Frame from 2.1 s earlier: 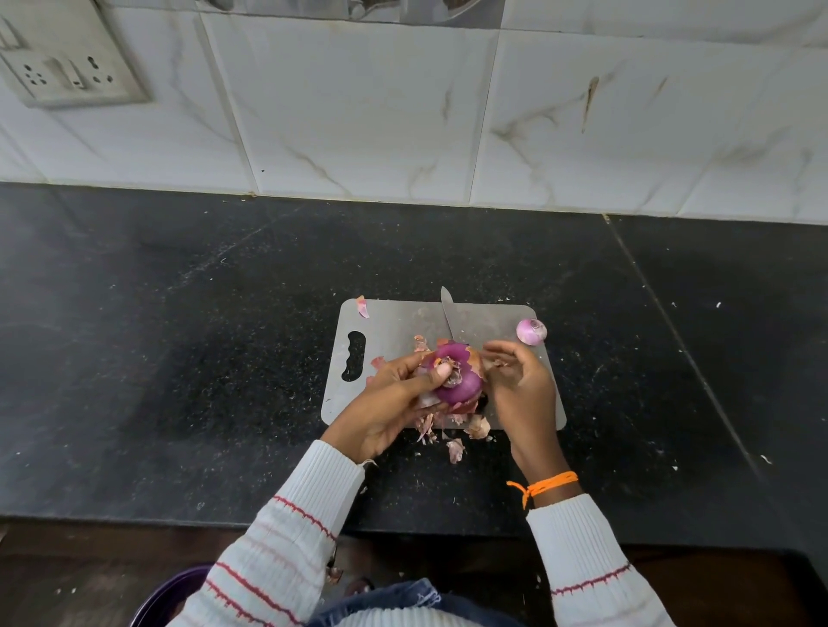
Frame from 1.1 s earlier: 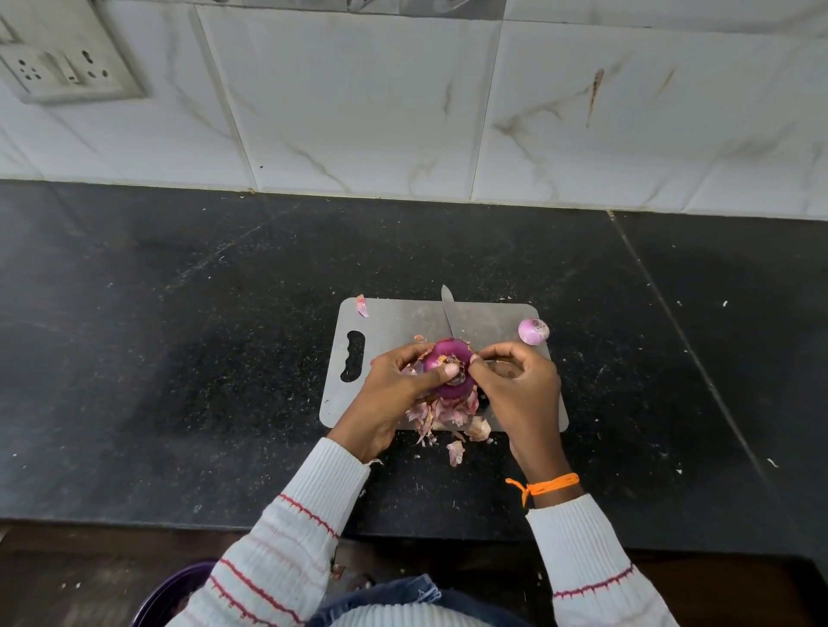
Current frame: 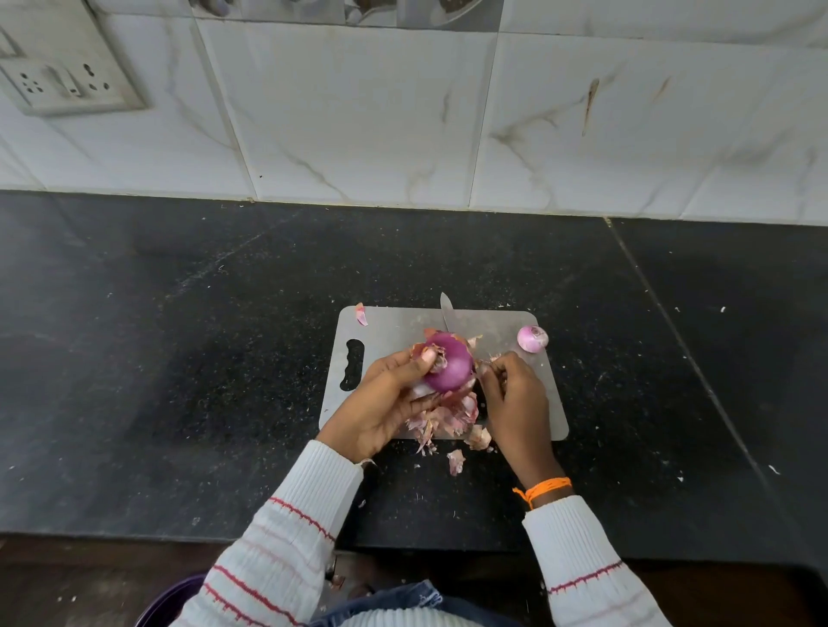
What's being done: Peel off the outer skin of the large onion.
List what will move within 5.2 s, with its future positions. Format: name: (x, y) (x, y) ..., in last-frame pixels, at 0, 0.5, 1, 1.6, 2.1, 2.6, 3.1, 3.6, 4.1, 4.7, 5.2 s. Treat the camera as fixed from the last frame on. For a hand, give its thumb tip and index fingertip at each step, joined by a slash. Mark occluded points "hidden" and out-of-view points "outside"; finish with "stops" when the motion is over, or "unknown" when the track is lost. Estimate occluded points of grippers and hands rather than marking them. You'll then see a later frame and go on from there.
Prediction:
large red onion: (448, 362) (452, 372) (455, 377) (448, 378) (447, 383) (446, 378) (448, 377) (452, 376) stops
left hand: (437, 360)/(448, 353) (450, 378)/(447, 348) (454, 384)/(450, 353) (444, 377)/(438, 352) (445, 385)/(433, 358) (440, 377)/(438, 356) (447, 379)/(437, 355) stops
right hand: (486, 367)/(486, 377) (477, 356)/(473, 353) (481, 370)/(477, 364) (482, 366)/(478, 374) (481, 365)/(476, 372) (484, 364)/(483, 390) (469, 365)/(470, 364) (499, 371)/(486, 381) (499, 363)/(484, 375) (477, 362)/(476, 362) (484, 368)/(476, 364)

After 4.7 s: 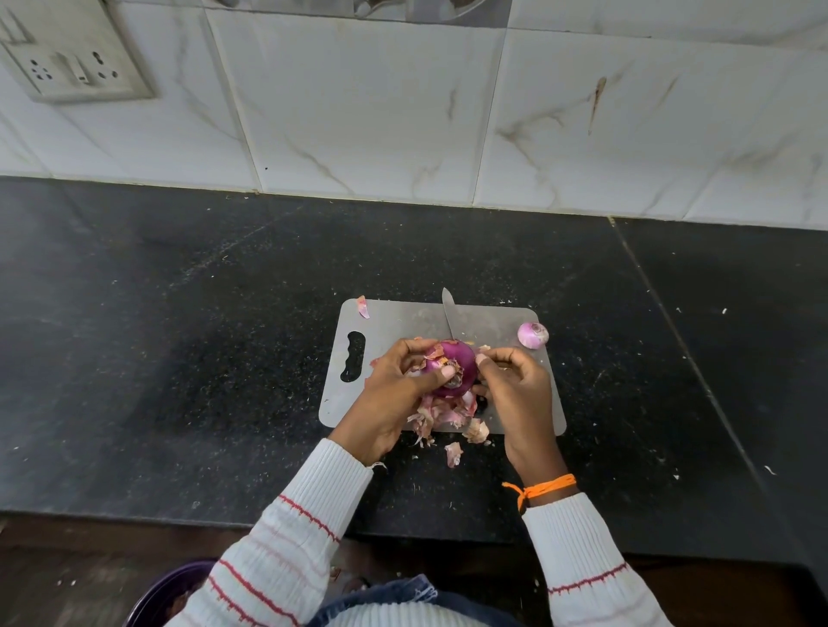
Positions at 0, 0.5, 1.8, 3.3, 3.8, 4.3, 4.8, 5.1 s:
large red onion: (454, 367) (454, 368) (451, 359) (456, 361) (448, 360) (455, 365) (445, 370) (479, 360)
left hand: (454, 370)/(444, 345) (452, 372)/(442, 347) (450, 364)/(440, 342) (443, 356)/(454, 340) (449, 360)/(444, 328) (445, 336)/(453, 334) (418, 321)/(432, 343) (418, 318)/(433, 333)
right hand: (477, 356)/(476, 355) (484, 362)/(476, 357) (478, 351)/(474, 345) (478, 362)/(468, 352) (434, 387)/(443, 330) (438, 390)/(447, 332) (419, 397)/(436, 342) (471, 360)/(462, 342)

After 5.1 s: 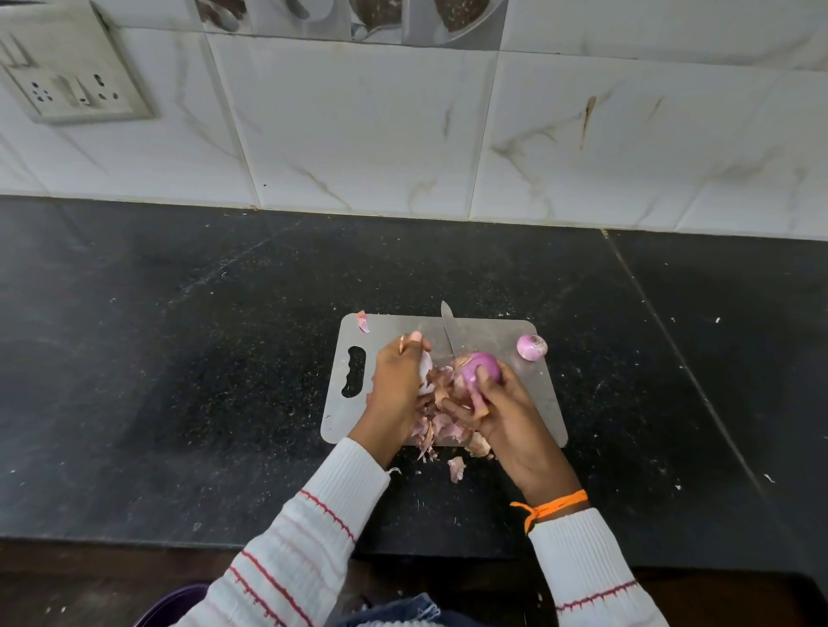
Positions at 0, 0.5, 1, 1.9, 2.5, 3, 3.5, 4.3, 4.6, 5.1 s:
large red onion: (480, 374) (488, 375) (464, 387) (482, 382) (475, 391) (484, 382) (479, 384) (479, 388) (483, 388) (471, 387)
left hand: (419, 333)/(434, 347) (501, 417)/(496, 329) (438, 337)/(455, 354) (483, 381)/(487, 344) (471, 365)/(475, 365) (460, 364)/(468, 351) (476, 394)/(473, 353) (436, 371)/(451, 348) (482, 380)/(482, 361) (440, 350)/(448, 356)
right hand: (473, 374)/(463, 356) (492, 348)/(460, 349) (468, 358)/(449, 365) (493, 359)/(458, 373) (484, 365)/(456, 376) (505, 349)/(459, 370) (489, 355)/(454, 374) (487, 369)/(464, 370) (488, 366)/(466, 375) (476, 364)/(460, 363)

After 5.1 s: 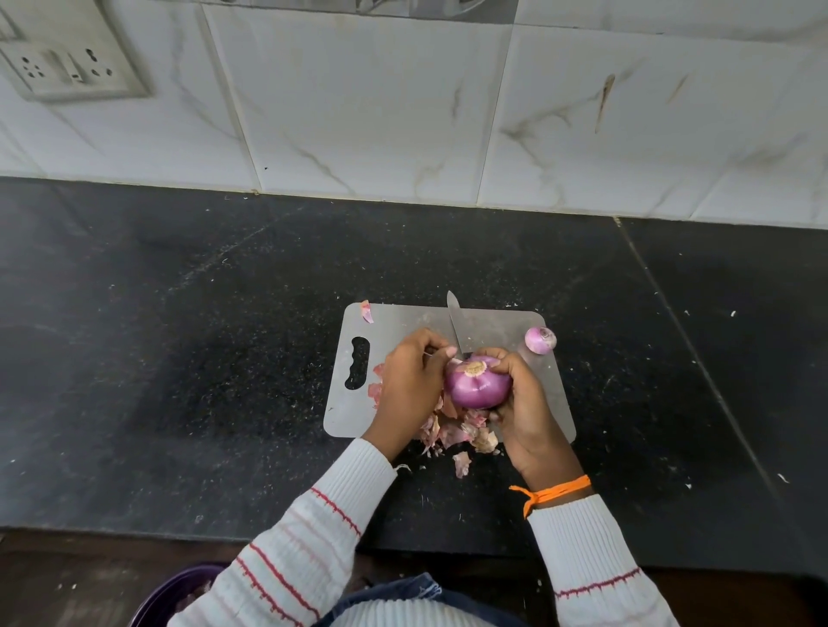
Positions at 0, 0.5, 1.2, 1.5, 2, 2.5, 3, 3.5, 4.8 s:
large red onion: (479, 383) (486, 389) (485, 385) (495, 376) (487, 388) (484, 393) (497, 393) (497, 398) (482, 396)
left hand: (447, 344)/(455, 350) (468, 355)/(463, 361) (465, 361)/(473, 366) (493, 414)/(492, 341) (457, 361)/(478, 351) (449, 364)/(470, 337) (478, 385)/(485, 373) (484, 396)/(492, 375) (473, 365)/(471, 373)
right hand: (485, 359)/(468, 357) (492, 361)/(472, 362) (495, 359)/(472, 355) (508, 351)/(467, 370) (493, 356)/(467, 370) (490, 360)/(463, 359) (500, 361)/(478, 364) (498, 362)/(477, 366) (494, 368)/(471, 366)

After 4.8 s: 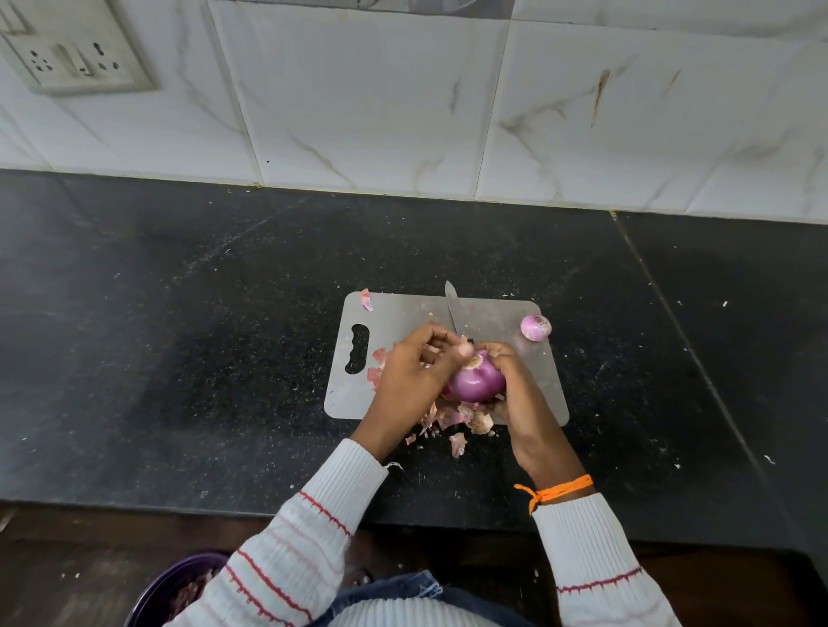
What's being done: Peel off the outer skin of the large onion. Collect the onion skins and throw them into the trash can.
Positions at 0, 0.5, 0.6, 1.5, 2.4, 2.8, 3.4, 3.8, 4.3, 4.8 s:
large red onion: (477, 376) (473, 372) (472, 366) (533, 370) stops
black-handled knife: (458, 326) (458, 326) (458, 326) (458, 326) (458, 326) (467, 327) (461, 337) (503, 346) (490, 342) (505, 348)
left hand: (468, 345)/(467, 353) (440, 329)/(438, 347) (432, 325)/(438, 359) (466, 373)/(475, 374) (456, 365)/(460, 361) (430, 377)/(433, 358) (448, 413)/(438, 362) (432, 392)/(435, 359) stops
right hand: (489, 349)/(467, 347) (484, 350)/(464, 341) (486, 347)/(470, 338) (505, 376)/(542, 342) (520, 369)/(553, 343) (475, 377)/(485, 350) (470, 385)/(483, 367) (491, 393)/(513, 373) (483, 396)/(503, 365) (486, 407)/(513, 374)

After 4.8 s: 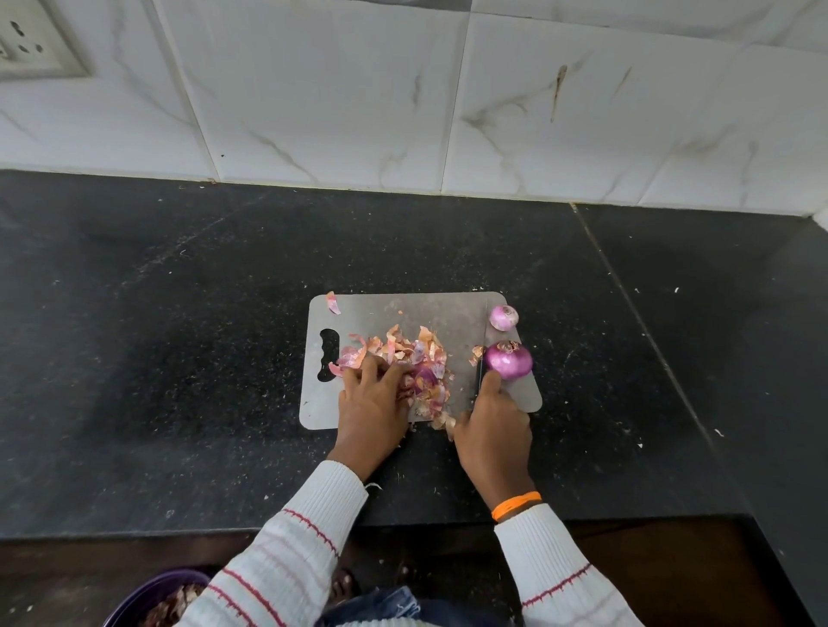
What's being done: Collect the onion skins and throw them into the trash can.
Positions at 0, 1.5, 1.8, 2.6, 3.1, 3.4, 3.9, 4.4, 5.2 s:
black-handled knife: (483, 349) (433, 343) (408, 380) (405, 415) (407, 388) (396, 382) (346, 339) (426, 323) (443, 321)
pile of onion skins: (414, 367) (414, 367) (414, 367) (406, 372) (405, 357) (407, 352) (400, 346) (400, 346) (409, 362)
left hand: (409, 393)/(406, 355) (393, 404)/(388, 352) (353, 385)/(359, 361) (339, 330)/(337, 346) (332, 328)/(319, 316) (321, 330)/(317, 320) (331, 346)/(326, 338) (385, 381)/(360, 330) (401, 405)/(409, 317)
right hand: (462, 402)/(486, 367) (462, 388)/(467, 376) (469, 409)/(464, 392) (465, 411)/(456, 397) (461, 396)/(457, 380) (451, 395)/(449, 377) (370, 369)/(378, 362) (426, 369)/(432, 365) (415, 393)/(426, 327)

